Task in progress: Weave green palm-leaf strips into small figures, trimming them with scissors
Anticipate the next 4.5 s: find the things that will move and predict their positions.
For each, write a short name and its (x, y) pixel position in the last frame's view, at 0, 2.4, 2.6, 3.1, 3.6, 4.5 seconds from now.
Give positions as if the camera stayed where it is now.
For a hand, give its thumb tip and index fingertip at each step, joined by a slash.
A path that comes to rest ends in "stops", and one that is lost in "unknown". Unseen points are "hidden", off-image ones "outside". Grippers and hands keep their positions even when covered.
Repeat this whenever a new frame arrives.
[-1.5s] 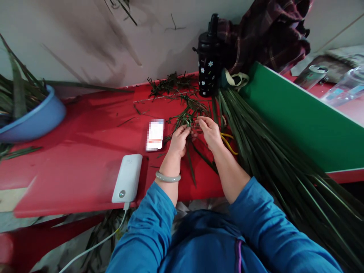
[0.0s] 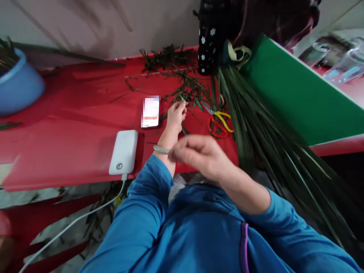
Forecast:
partly woven green palm-leaf figure: (183, 102) (184, 103) (184, 103) (183, 103) (178, 91) (187, 93)
left hand: (185, 101)/(186, 106) (187, 100)/(187, 105) (187, 101)/(188, 105) (185, 101)/(186, 105) (181, 90)/(182, 96) unknown
right hand: (175, 149)/(169, 157) (245, 226)/(236, 220) (245, 197)/(227, 186) (243, 145)/(246, 150) (182, 84)/(180, 96) (184, 93)/(185, 93)

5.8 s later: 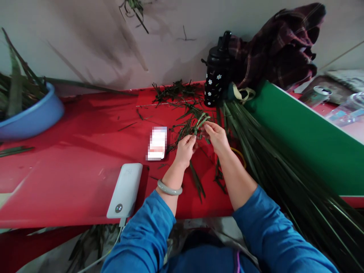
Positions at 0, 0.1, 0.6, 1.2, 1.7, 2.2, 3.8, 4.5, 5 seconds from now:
partly woven green palm-leaf figure: (197, 129) (191, 130) (190, 130) (187, 129) (184, 127) stops
left hand: (197, 136)/(198, 141) (193, 135)/(195, 138) (192, 134)/(194, 137) (188, 132)/(191, 136) (185, 130)/(187, 135) stops
right hand: (204, 126)/(202, 125) (202, 130)/(199, 130) (198, 135)/(193, 131) (210, 129)/(207, 123) (200, 143)/(199, 142) (202, 146)/(202, 146) unknown

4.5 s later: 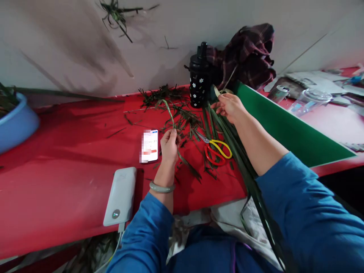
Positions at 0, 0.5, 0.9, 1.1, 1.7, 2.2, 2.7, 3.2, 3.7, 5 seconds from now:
partly woven green palm-leaf figure: (173, 127) (175, 126) (172, 126) (170, 125) (184, 129) (192, 132) (180, 129) (182, 129) (188, 126) (183, 131)
long thin pale palm-leaf rib: hidden hidden (193, 98) (200, 94) (189, 93) (206, 98) (188, 77) (188, 75) (192, 81) (173, 102)
left hand: (175, 128)/(178, 134) (176, 129)/(180, 133) (174, 128)/(177, 133) (172, 128)/(176, 132) (186, 132)/(189, 137) (193, 134)/(194, 139) (183, 130)/(184, 138) (185, 131)/(186, 141) (190, 132)/(190, 141) (184, 133)/(187, 131)
right hand: (217, 97)/(213, 99) (204, 129)/(205, 130) (216, 105)/(214, 105) (230, 93)/(227, 92) (219, 83)/(218, 83) (226, 69)/(227, 66) (182, 128)/(182, 130) (183, 129)/(183, 133) (187, 130)/(190, 132) (184, 138)/(187, 143)

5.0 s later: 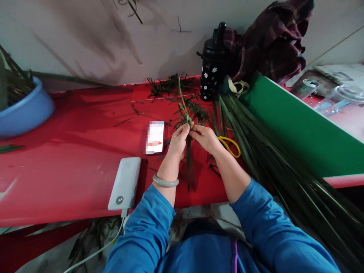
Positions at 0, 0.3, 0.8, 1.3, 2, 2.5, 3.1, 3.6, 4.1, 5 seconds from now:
partly woven green palm-leaf figure: (189, 125) (197, 126) (196, 127) (197, 130) (196, 131) (185, 126) (182, 128) (182, 128) (183, 128) (201, 128)
long thin pale palm-leaf rib: (181, 93) (197, 94) (195, 91) (190, 98) (188, 98) (183, 98) (174, 100) (173, 98) (174, 100) (222, 103)
left hand: (191, 127)/(194, 125) (196, 132)/(198, 128) (197, 133)/(198, 133) (197, 132)/(199, 134) (199, 135)/(199, 137) (188, 128)/(189, 131) (183, 127)/(185, 126) (182, 126)/(184, 127) (182, 125)/(184, 127) (199, 135)/(199, 140)
right hand: (190, 132)/(193, 137) (197, 126)/(200, 131) (197, 127)/(199, 131) (196, 128)/(200, 132) (196, 128)/(200, 132) (195, 127)/(190, 122) (187, 136)/(184, 129) (185, 138)/(185, 130) (188, 140)/(186, 139) (229, 110)/(227, 102)

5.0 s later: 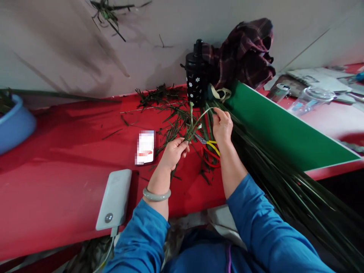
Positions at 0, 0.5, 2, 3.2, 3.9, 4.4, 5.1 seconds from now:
partly woven green palm-leaf figure: (189, 135) (189, 135) (181, 133) (181, 133) (177, 135) (181, 134) (181, 135)
long thin pale palm-leaf rib: (206, 111) (205, 115) (178, 113) (173, 113) (169, 117) (172, 148) (174, 121)
left hand: (188, 142)/(189, 147) (187, 142)/(187, 148) (183, 138)/(184, 145) (182, 137)/(182, 144) (180, 138)/(181, 143) (183, 142)/(181, 136) (185, 141)/(182, 135)
right hand: (214, 116)/(212, 109) (215, 115)/(215, 106) (184, 134)/(183, 134) (186, 127)/(191, 127) (180, 136)/(178, 137) (183, 135)/(185, 141) (182, 134)/(180, 133)

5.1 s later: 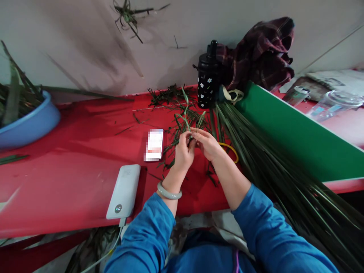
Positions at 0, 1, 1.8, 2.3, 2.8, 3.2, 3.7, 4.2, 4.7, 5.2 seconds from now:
long thin pale palm-leaf rib: (185, 120) (202, 111) (192, 110) (188, 113) (195, 115) (199, 114) (204, 115) (205, 115) (198, 113) (199, 114)
left hand: (194, 140)/(192, 134) (194, 140)/(193, 135) (182, 134)/(182, 136) (187, 138)/(187, 138) (188, 138)/(188, 137) (188, 138)/(189, 140) (190, 138)/(190, 140) (191, 138)/(192, 140) (190, 136)/(189, 140) (188, 137)/(189, 137)
right hand: (192, 133)/(190, 132) (198, 127)/(194, 130) (195, 131)/(196, 127) (190, 137)/(184, 136) (194, 136)/(190, 136) stops

